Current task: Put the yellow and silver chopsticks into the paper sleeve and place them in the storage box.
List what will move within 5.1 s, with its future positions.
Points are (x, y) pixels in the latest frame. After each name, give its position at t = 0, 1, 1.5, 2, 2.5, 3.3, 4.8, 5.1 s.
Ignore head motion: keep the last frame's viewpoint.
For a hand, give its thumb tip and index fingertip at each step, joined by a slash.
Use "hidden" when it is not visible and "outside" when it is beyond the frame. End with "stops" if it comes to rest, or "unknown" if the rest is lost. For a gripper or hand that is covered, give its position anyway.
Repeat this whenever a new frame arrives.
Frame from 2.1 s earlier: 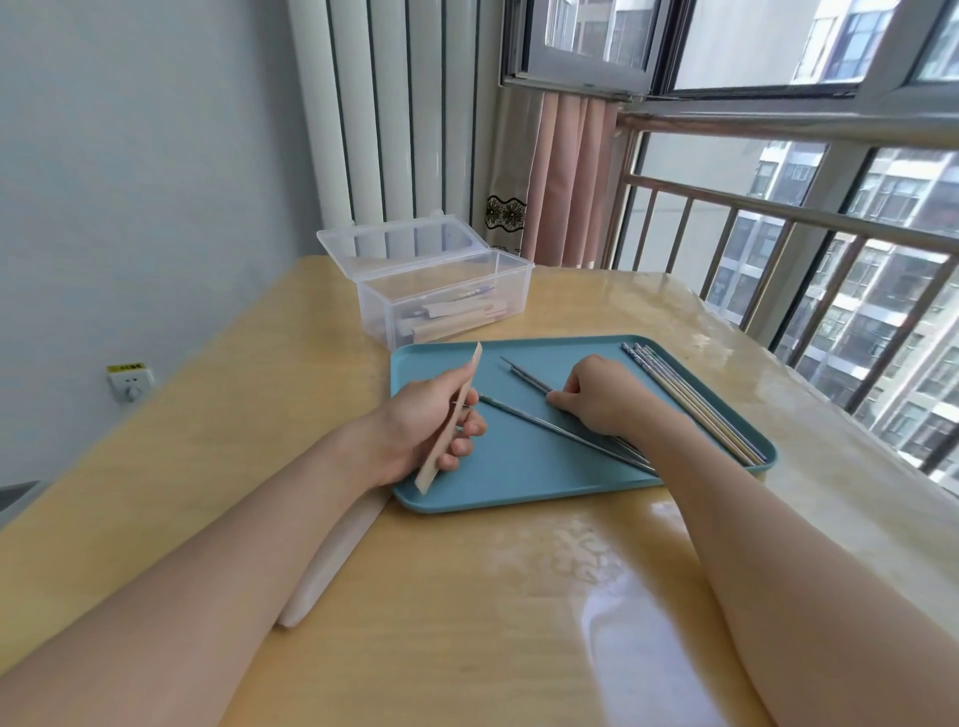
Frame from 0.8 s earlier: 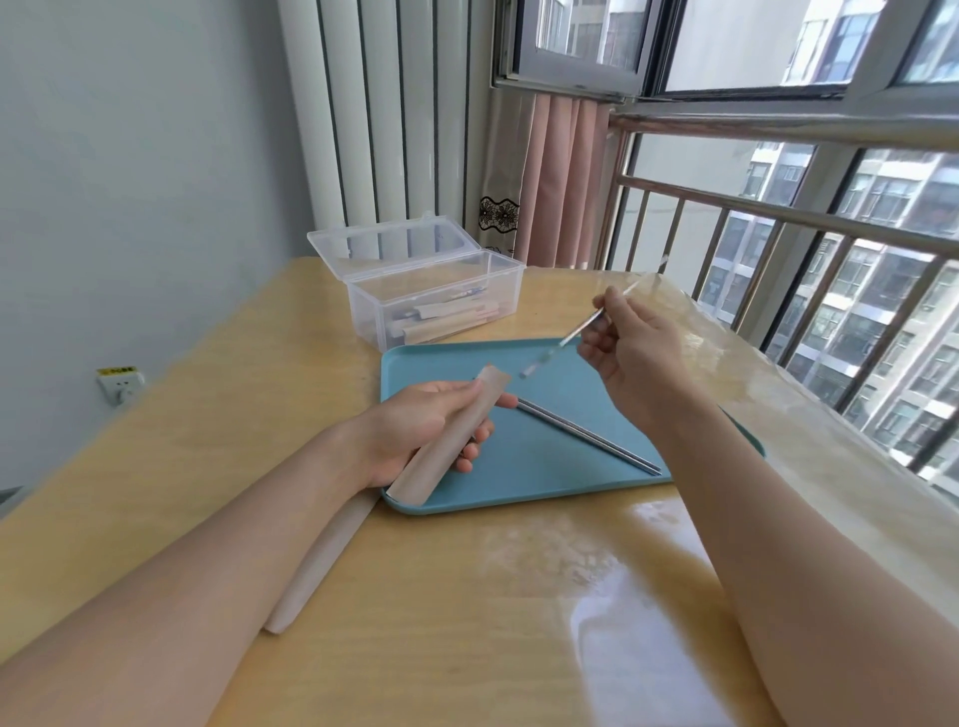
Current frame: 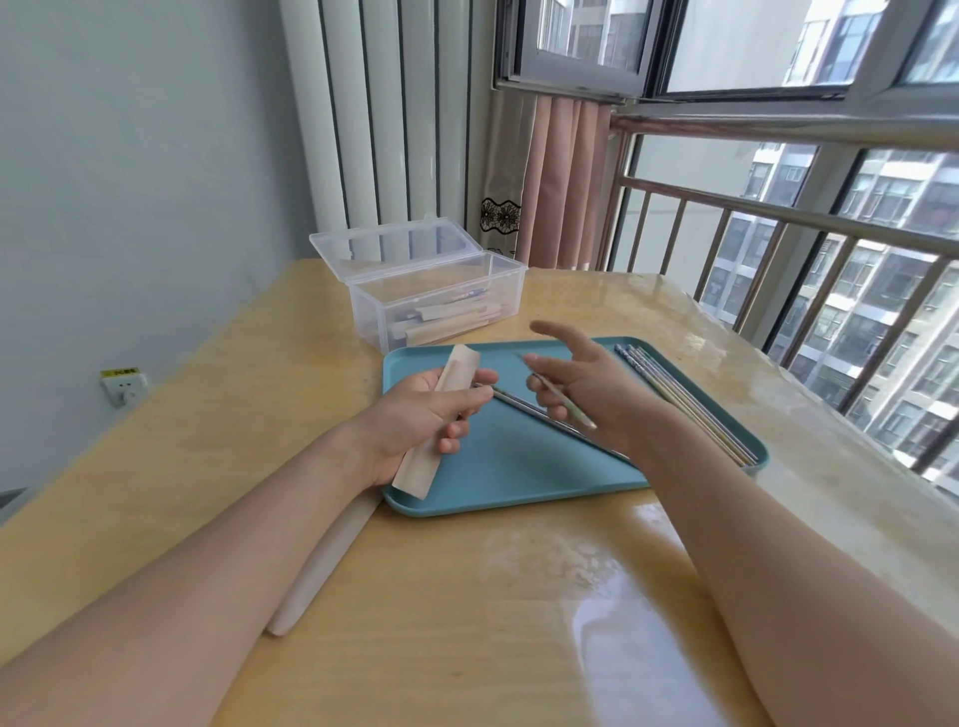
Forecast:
brown paper sleeve: (436, 421) (451, 439) (450, 444) (443, 437) (429, 422) (449, 444) (439, 437) (454, 270)
silver chopstick: (557, 393) (569, 340) (532, 382) (477, 408) (446, 388) (475, 416) (473, 397) (495, 259)
silver chopstick: (566, 426) (566, 426) (566, 426) (566, 426) (568, 428) (590, 326) (471, 395) (487, 257)
left hand: (492, 392)/(499, 384) (494, 390)/(525, 420) (496, 400)/(517, 437) (484, 384)/(514, 417) (461, 368)/(485, 391) (496, 397)/(518, 420) (481, 371)/(503, 401) (330, 304)/(358, 317)
right hand: (529, 359)/(523, 339) (553, 327)/(541, 355) (571, 340)/(610, 314) (545, 335)/(535, 331) (534, 423)/(555, 426) (611, 306)/(676, 277) (515, 345)/(503, 354) (537, 241)/(532, 247)

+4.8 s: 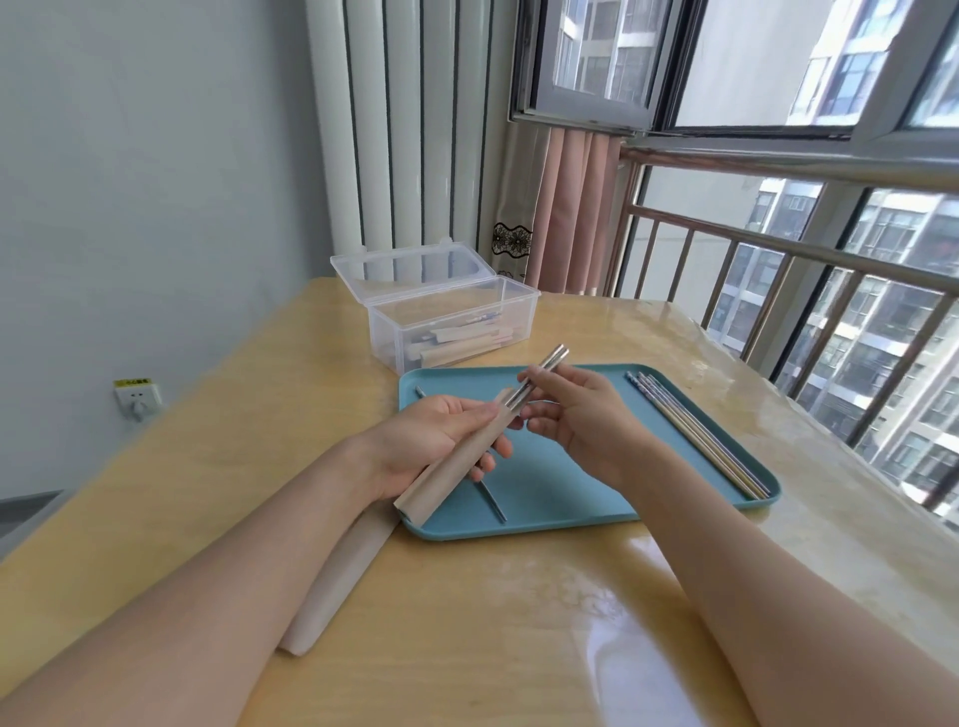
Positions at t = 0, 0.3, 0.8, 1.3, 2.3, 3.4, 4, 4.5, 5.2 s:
brown paper sleeve: (456, 460) (470, 295) hidden hidden hidden hidden hidden hidden hidden
silver chopstick: (489, 421) (512, 286) hidden hidden hidden hidden hidden hidden hidden
silver chopstick: (494, 423) (510, 287) hidden hidden hidden hidden hidden hidden hidden
silver chopstick with pale green top: hidden hidden hidden hidden hidden (571, 446) (574, 439) (585, 441) (599, 356)
yellow chopstick with blue patterned top: (694, 436) (694, 436) (694, 436) (694, 436) (694, 436) (551, 449) (535, 448) stops
yellow chopstick with blue patterned top: (700, 435) (700, 435) (700, 435) (700, 435) (700, 435) (560, 449) (539, 449) stops
brown paper sleeve: (343, 576) (343, 576) (343, 576) (356, 580) (454, 414) (449, 418) (423, 412) (428, 415) (452, 450)
left hand: (498, 396)/(518, 426) (352, 326)/(378, 339) (387, 362)/(400, 375) (398, 390)/(405, 413) (464, 378)/(477, 399) (456, 384)/(471, 385) (434, 389)/(452, 384) (446, 384)/(459, 386) (485, 401)/(517, 423)
right hand: (530, 371)/(519, 379) (552, 269)/(548, 275) (500, 289)/(507, 289) (369, 567)/(339, 546) (452, 415)/(441, 418) (532, 438)/(570, 438) (547, 415)/(575, 445) (549, 425)/(585, 440) (609, 338)/(593, 350)

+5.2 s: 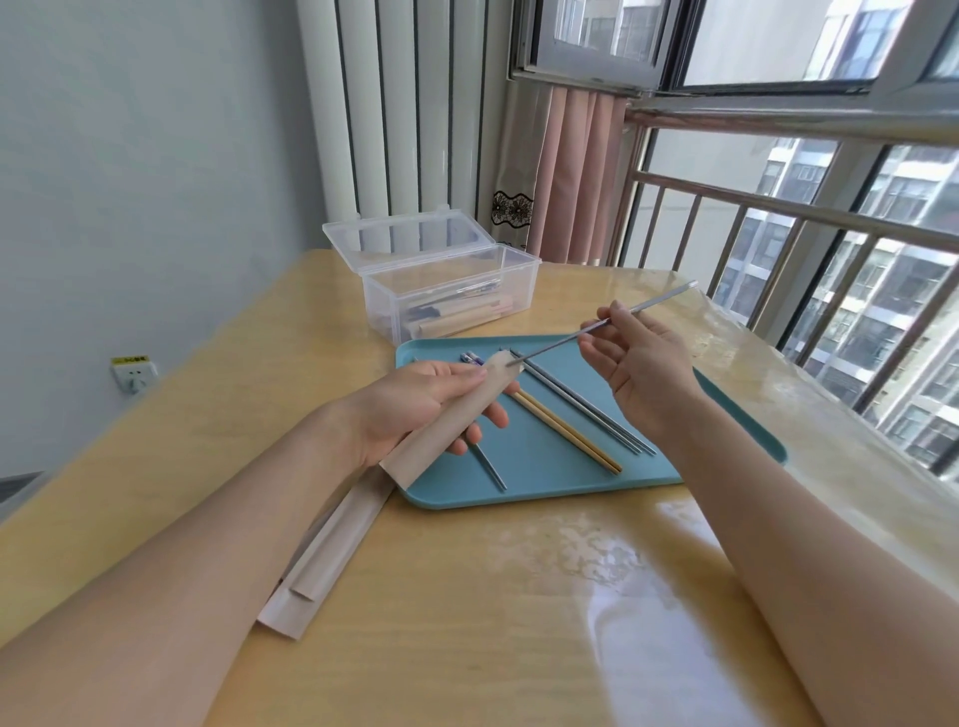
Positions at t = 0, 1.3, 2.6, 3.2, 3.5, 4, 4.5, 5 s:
silver chopstick: (469, 441) (469, 441) (469, 441) (506, 424) (508, 432) (553, 422) (593, 313) (584, 325)
silver chopstick with pale green top: (602, 322) (501, 381) (452, 363) (432, 367) (429, 369) (429, 366) (484, 403) (484, 403)
yellow chopstick with blue patterned top: (541, 415) (541, 415) (541, 415) (541, 415) (523, 403) (540, 408) stops
brown paper sleeve: (451, 420) (434, 433) (422, 404) (410, 404) (410, 405) (411, 404) (435, 435) (437, 435)
left hand: (484, 369)/(517, 392) (481, 375)/(509, 404) (458, 332)/(486, 359) (437, 344)/(457, 362) (436, 347)/(451, 369) (434, 346)/(449, 366) (493, 388)/(501, 407) (496, 399)/(504, 401)
right hand: (613, 303)/(597, 316) (560, 334)/(568, 305) (512, 367)/(524, 382) (534, 439)/(543, 439) (522, 422)/(537, 430) (527, 402)/(522, 396) (600, 303)/(605, 295) (587, 314)/(591, 303)

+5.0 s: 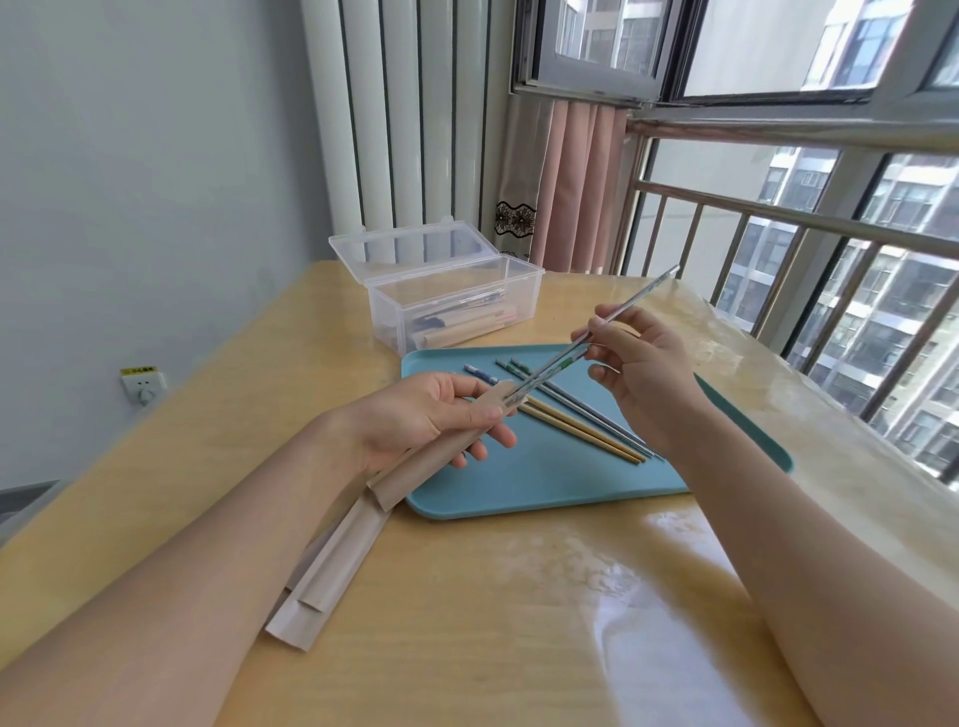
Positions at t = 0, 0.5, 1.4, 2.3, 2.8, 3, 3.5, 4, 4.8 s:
silver chopstick: (587, 336) (546, 371) (490, 404) (507, 247) hidden hidden hidden hidden hidden
silver chopstick with pale green top: (489, 414) (487, 416) (484, 416) (508, 252) hidden hidden hidden hidden hidden
yellow chopstick with blue patterned top: (545, 418) (545, 418) (545, 418) (545, 418) (545, 418) (545, 418) (545, 418) (539, 401) (530, 372)
brown paper sleeve: (442, 445) (440, 446) (439, 445) (467, 273) hidden hidden hidden hidden hidden
brown paper sleeve: (336, 564) (336, 564) (336, 564) (336, 564) (336, 564) (336, 564) (348, 556) (433, 370) (420, 405)
left hand: (501, 409)/(509, 411) (502, 410)/(508, 413) (494, 405)/(501, 412) (410, 259)/(421, 277) (407, 280)/(412, 296) (408, 280)/(399, 305) (334, 408)/(337, 442) (441, 356)/(450, 370) (432, 364)/(461, 380)
right hand: (590, 324)/(594, 314) (542, 368)/(544, 341) (547, 354)/(564, 317) (566, 214)/(561, 216) (512, 249)/(536, 251) (429, 326)/(434, 312) (367, 546)/(354, 521) (435, 384)/(448, 389) (530, 362)/(530, 374)

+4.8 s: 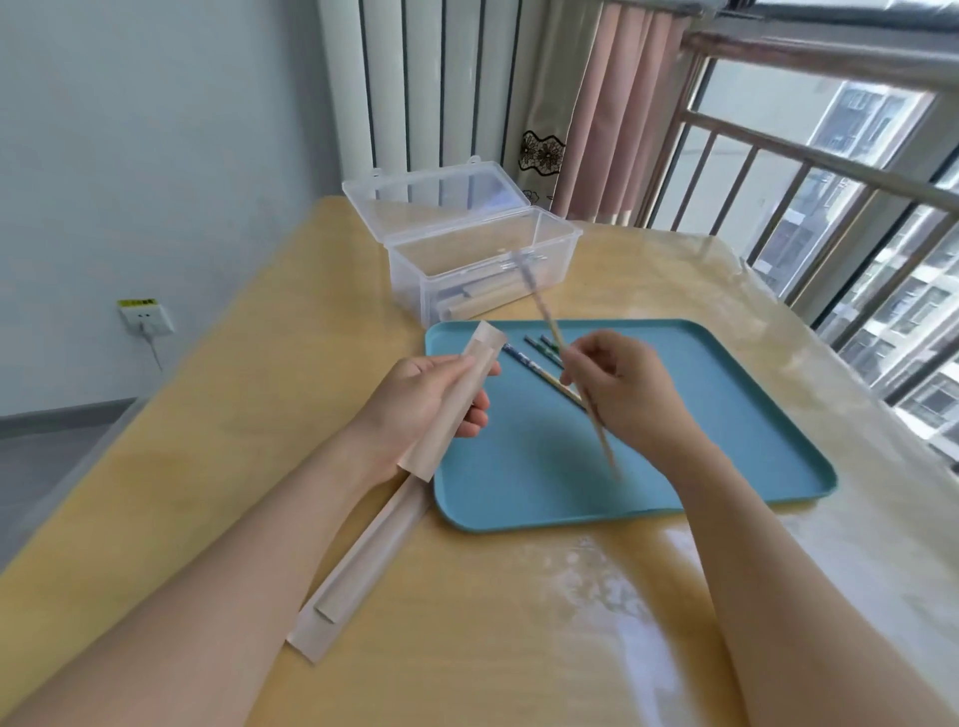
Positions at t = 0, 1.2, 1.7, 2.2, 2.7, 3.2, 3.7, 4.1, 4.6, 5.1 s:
yellow chopstick with blue patterned top: (569, 364) (571, 361) (540, 376) (501, 396) (464, 372) (493, 386) (511, 401) (508, 401) (505, 399) (485, 415)
yellow chopstick with blue patterned top: (577, 399) (577, 399) (577, 399) (577, 399) (570, 397) (643, 317) (616, 332) (566, 362) (543, 368) (487, 404)
brown paper sleeve: (453, 400) (459, 428) (457, 430) (459, 425) (437, 404) (451, 418) (457, 430) (456, 432) (452, 431) (420, 452)
left hand: (466, 355)/(497, 373) (495, 383)/(521, 414) (499, 383)/(516, 420) (492, 381)/(514, 413) (458, 355)/(478, 377) (486, 379)/(494, 398) (500, 397)/(507, 415) (500, 398)/(508, 417) (491, 395)/(500, 416) (489, 396)/(496, 417)
right hand: (571, 354)/(570, 367) (580, 357)/(575, 340) (607, 329)/(617, 311) (605, 325)/(594, 328) (569, 393)/(573, 402) (653, 306)/(654, 308) (625, 322)/(624, 315) (572, 355)/(575, 336) (597, 330)/(634, 305) (581, 336)/(592, 328)

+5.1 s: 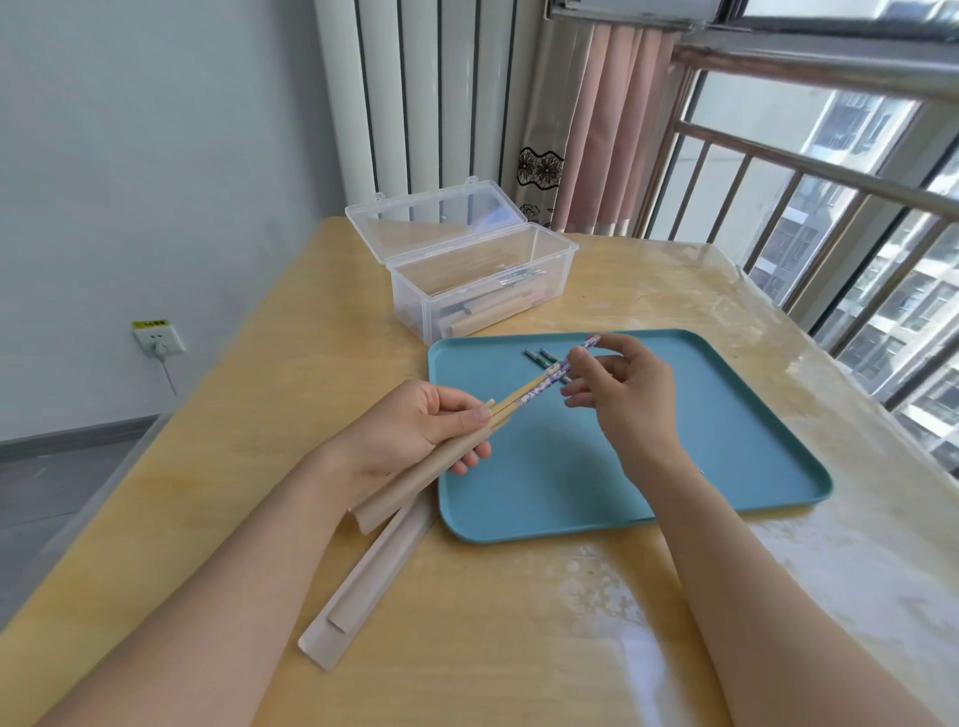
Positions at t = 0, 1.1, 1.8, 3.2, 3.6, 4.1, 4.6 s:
yellow chopstick with blue patterned top: (485, 430) (497, 364) (488, 275) hidden hidden hidden hidden
yellow chopstick with blue patterned top: (487, 420) (491, 357) (479, 257) hidden hidden hidden hidden
brown paper sleeve: (424, 468) (453, 394) (448, 297) hidden hidden hidden hidden
brown paper sleeve: (367, 579) (367, 579) (367, 579) (369, 573) (425, 429) (537, 342) (531, 414)
left hand: (488, 413)/(496, 433) (481, 352)/(495, 378) (473, 262)/(482, 288) (426, 545)/(385, 509) (444, 386)/(444, 393) (517, 346)/(514, 353) (526, 359)/(521, 371)
right hand: (576, 352)/(587, 344) (559, 295)/(580, 281) (543, 220)/(556, 216) (494, 413)/(513, 416) (559, 345)/(568, 359) (561, 361)/(556, 373) (567, 387)/(576, 405)

